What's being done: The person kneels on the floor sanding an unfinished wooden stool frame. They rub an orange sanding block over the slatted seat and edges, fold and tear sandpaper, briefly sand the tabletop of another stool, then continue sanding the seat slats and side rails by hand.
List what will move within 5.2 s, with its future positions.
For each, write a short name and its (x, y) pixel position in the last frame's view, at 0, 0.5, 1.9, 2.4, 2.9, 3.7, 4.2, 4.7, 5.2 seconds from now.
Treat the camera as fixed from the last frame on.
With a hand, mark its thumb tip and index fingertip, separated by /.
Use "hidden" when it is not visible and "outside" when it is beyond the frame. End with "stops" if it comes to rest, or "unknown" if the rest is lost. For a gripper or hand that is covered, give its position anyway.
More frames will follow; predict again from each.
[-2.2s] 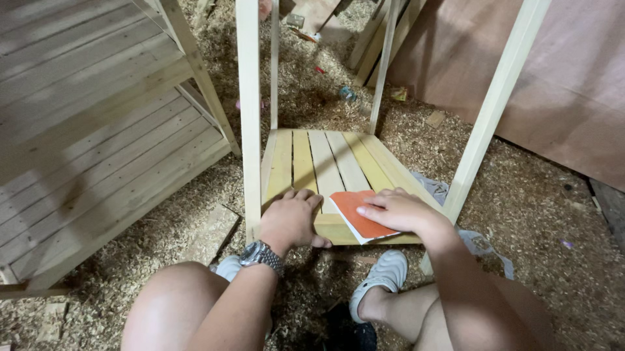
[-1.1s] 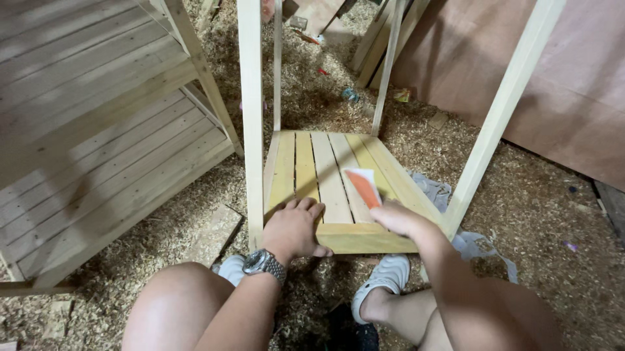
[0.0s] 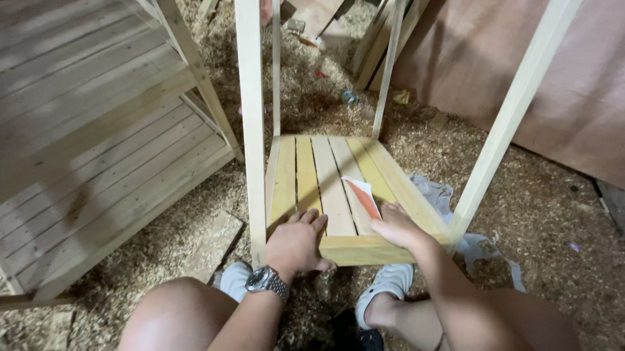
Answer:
wooden stool frame with slatted shelf: (337, 187) (339, 186) (340, 188) (344, 188) (347, 190) stops
orange sandpaper with white printed back: (363, 198) (355, 210) (365, 197) (373, 207) (381, 195) (382, 213) (380, 212) (374, 208) (375, 205)
left hand: (329, 272)/(323, 216) (331, 273)/(321, 215) (335, 272)/(325, 212) (339, 271)/(327, 212) (341, 275)/(350, 218) (338, 286)/(346, 228) (338, 282)/(347, 224) (339, 287)/(348, 229) (345, 282)/(347, 226)
right hand: (372, 219)/(374, 205) (359, 223)/(357, 205) (373, 212)/(378, 215) (382, 228)/(383, 220) (387, 211)/(380, 202) (388, 228)/(379, 210) (393, 230)/(387, 206) (383, 224)/(379, 206) (384, 224)/(380, 205)

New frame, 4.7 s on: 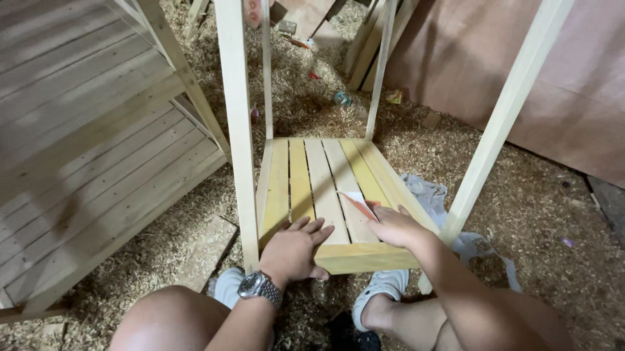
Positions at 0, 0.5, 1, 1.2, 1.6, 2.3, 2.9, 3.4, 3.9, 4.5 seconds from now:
wooden stool frame with slatted shelf: (330, 191) (347, 208) (345, 201) (346, 196) (342, 199) (348, 208) (355, 236) (338, 243) (349, 252) (372, 225)
orange sandpaper with white printed back: (360, 206) (361, 203) (361, 197) (368, 197) (372, 196) (421, 177) (410, 193) (387, 188) (369, 180) (318, 194)
left hand: (323, 283)/(332, 226) (328, 279)/(331, 223) (330, 280)/(329, 224) (331, 281)/(331, 226) (330, 283)/(330, 228) (332, 278)/(330, 223) (342, 260)/(330, 214) (344, 259)/(331, 215) (339, 275)/(332, 228) (301, 194)/(316, 201)
right hand: (369, 222)/(366, 204) (369, 221)/(367, 203) (370, 214)/(364, 191) (374, 214)/(367, 194) (376, 211)/(372, 193) (417, 197)/(403, 194) (408, 208)/(392, 194) (382, 204)/(370, 198) (362, 199)/(351, 194) (349, 223)/(338, 199)

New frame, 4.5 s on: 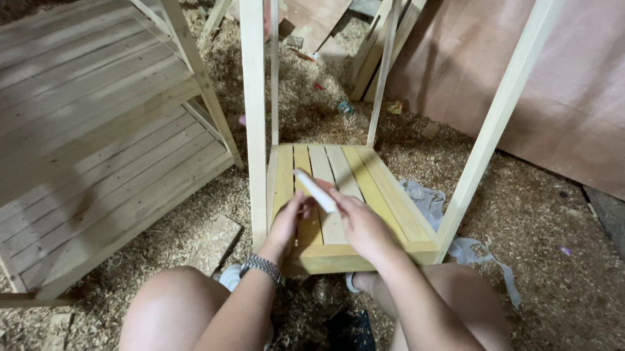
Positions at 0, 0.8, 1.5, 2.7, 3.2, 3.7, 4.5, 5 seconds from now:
orange sandpaper with white printed back: (316, 191) (326, 209) (338, 200) (335, 246) (331, 251) (334, 251) (332, 250) (339, 249)
left hand: (300, 190)/(315, 199) (321, 197)/(324, 199) (308, 188)/(310, 192) (337, 205)/(331, 205) (333, 205)/(329, 207) (334, 200)/(332, 209) (334, 196)/(334, 204) (338, 195)/(336, 204)
right hand: (344, 218)/(334, 196) (332, 200)/(339, 186) (368, 194)/(357, 185) (347, 203)/(342, 193) (337, 205)/(340, 208) (338, 202)/(343, 211) (343, 197)/(344, 207) (344, 193)/(343, 202)

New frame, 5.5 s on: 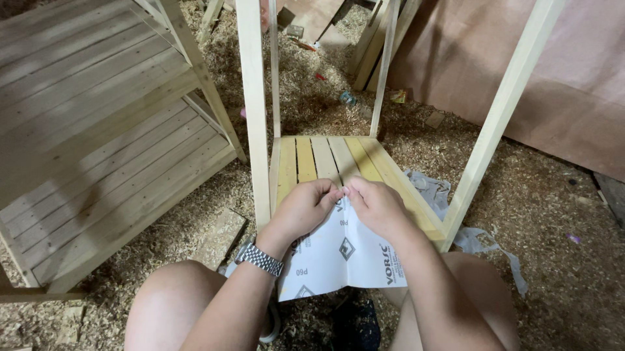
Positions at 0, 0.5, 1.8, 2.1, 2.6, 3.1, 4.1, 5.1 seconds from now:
orange sandpaper with white printed back: (342, 246) (377, 236) (377, 185) (370, 194) (367, 199) (392, 194) (360, 127) outside
sandpaper piece with white printed back: hidden (316, 224) (314, 157) (314, 151) (320, 159) (308, 157) (265, 164) outside
left hand: (343, 194)/(334, 203) (325, 183)/(313, 168) (321, 171)/(327, 165) (313, 166)/(323, 164) (319, 170)/(324, 167) (304, 168)/(309, 168) (223, 164)/(233, 153) outside
right hand: (346, 190)/(355, 195) (371, 175)/(371, 179) (376, 185)/(372, 177) (375, 197)/(367, 196) (375, 207)/(366, 200) (400, 204)/(392, 200) (369, 139)/(366, 120) outside

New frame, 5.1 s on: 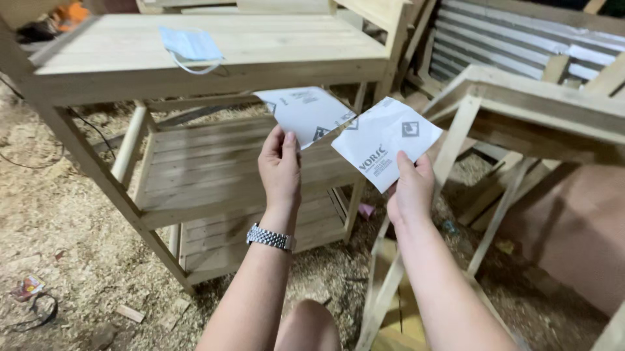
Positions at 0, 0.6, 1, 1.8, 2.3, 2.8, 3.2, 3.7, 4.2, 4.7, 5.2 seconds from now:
wooden stool frame with slatted shelf: (449, 224) (449, 224) (449, 224) (449, 224) (462, 285) (457, 292) (462, 309) (466, 309) (466, 307) (461, 306) (468, 306)
orange sandpaper with white printed back: (387, 141) (379, 140) (395, 165) (460, 299) outside outside outside outside outside outside outside
sandpaper piece with white printed back: (306, 112) (291, 50) (284, 55) stops
left hand: (291, 135)/(291, 121) (306, 57)/(288, 42) (351, 147)/(358, 147) (444, 320)/(448, 301) (409, 284)/(400, 272) (407, 285)/(399, 276) (405, 283)/(398, 272) stops
right hand: (403, 152)/(403, 143) (396, 150)/(395, 137) (410, 180)/(410, 165) (462, 300)/(454, 288) outside/(393, 328) outside outside outside outside outside outside/(408, 347)

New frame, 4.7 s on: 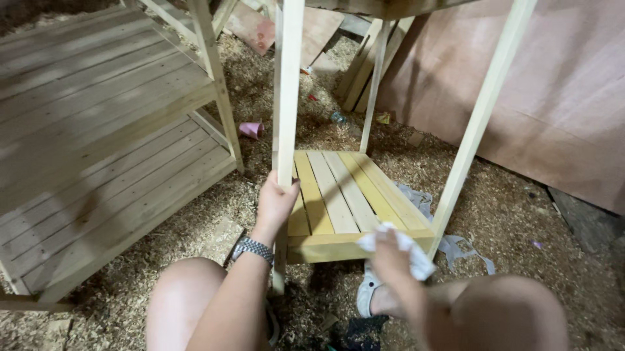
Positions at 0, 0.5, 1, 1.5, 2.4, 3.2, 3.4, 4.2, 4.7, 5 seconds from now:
wooden stool frame with slatted shelf: (344, 195) (346, 192) (345, 193) (344, 194) (379, 129) (377, 125) (378, 126) (374, 111) (393, 136) (413, 143)
orange sandpaper with white printed back: (398, 250) (336, 253) (399, 249) (411, 248) (328, 95) (280, 47) (284, 51) (358, 70) (403, 110) (466, 138)
left hand: (298, 183)/(291, 178) (298, 182)/(290, 176) (296, 184)/(290, 179) (298, 181)/(290, 174) (302, 177)/(295, 174) (302, 196)/(299, 199) (304, 197)/(302, 200) (394, 196)/(393, 193) (353, 118)/(355, 121) (361, 79)/(364, 89)
right hand: (380, 254)/(379, 233) (321, 263)/(319, 236) (370, 250)/(377, 232) (391, 247)/(392, 231) (337, 86)/(325, 94) (283, 32)/(303, 8) (287, 39)/(328, 2) (364, 41)/(388, 22) (439, 72)/(434, 77) (517, 113)/(493, 115)

